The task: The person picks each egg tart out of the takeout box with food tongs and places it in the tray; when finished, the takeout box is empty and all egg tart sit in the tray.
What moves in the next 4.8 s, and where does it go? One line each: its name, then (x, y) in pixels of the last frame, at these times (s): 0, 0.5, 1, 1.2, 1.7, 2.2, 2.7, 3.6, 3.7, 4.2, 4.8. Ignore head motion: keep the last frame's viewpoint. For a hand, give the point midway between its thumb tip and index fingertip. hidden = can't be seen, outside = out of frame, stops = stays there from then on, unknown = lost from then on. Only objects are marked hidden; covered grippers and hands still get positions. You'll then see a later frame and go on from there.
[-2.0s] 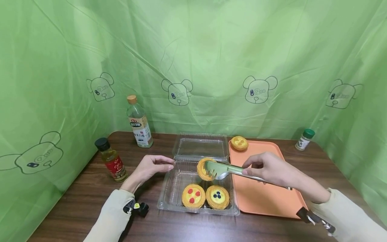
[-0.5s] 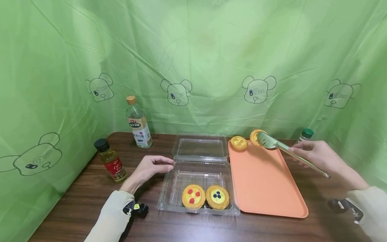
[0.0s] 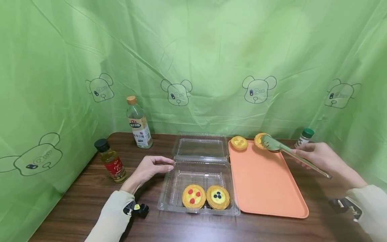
metal food tongs: (293, 153) (292, 155) (293, 156) (296, 155) (291, 153) (260, 161) (238, 174) (221, 184) (220, 184) stops
right hand: (294, 153) (294, 156) (296, 154) (299, 152) (289, 151) (262, 160) (240, 176) (222, 184) (222, 184) (220, 185) (217, 186)

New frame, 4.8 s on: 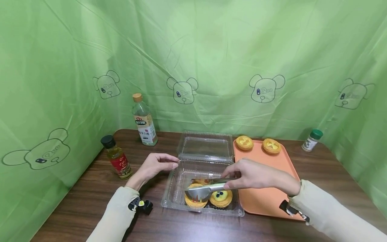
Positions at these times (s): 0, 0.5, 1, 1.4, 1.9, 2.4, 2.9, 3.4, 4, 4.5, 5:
metal food tongs: (222, 185) (224, 183) (230, 173) (242, 165) (258, 158) (270, 155) (274, 159) (275, 163) (274, 162) (279, 163) (281, 157)
egg tart with red berries: (197, 195) (197, 193) (201, 179) (209, 168) (226, 157) (241, 151) (247, 155) (248, 159) stops
right hand: (222, 186) (224, 184) (231, 174) (242, 168) (260, 159) (274, 156) (279, 159) (277, 162) (276, 163) (280, 162) (284, 157)

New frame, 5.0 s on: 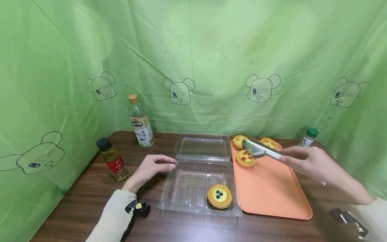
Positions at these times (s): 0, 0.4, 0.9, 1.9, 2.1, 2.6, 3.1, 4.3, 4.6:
metal food tongs: (278, 156) (267, 162) (251, 172) (241, 179) (241, 179) (239, 181) (238, 182) (243, 177) (244, 176)
egg tart with blueberries: (220, 196) (220, 196) (220, 196) (220, 196) (220, 196) (218, 201) (217, 203) (217, 188) (216, 186)
right hand: (281, 156) (271, 161) (255, 172) (243, 182) (243, 182) (243, 184) (242, 185) (244, 179) (245, 178)

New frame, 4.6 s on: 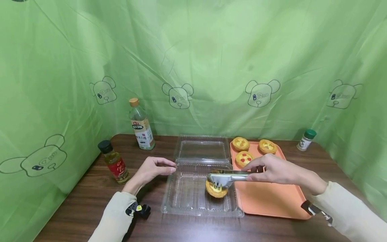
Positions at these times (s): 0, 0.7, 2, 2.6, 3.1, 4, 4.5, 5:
metal food tongs: (244, 177) (252, 167) (296, 162) (303, 167) (303, 167) (303, 166) (305, 164) (311, 161)
egg tart with blueberries: (216, 187) (221, 174) (262, 161) (270, 163) stops
right hand: (244, 178) (254, 169) (300, 162) (307, 166) (307, 166) (305, 164) (307, 162) (313, 159)

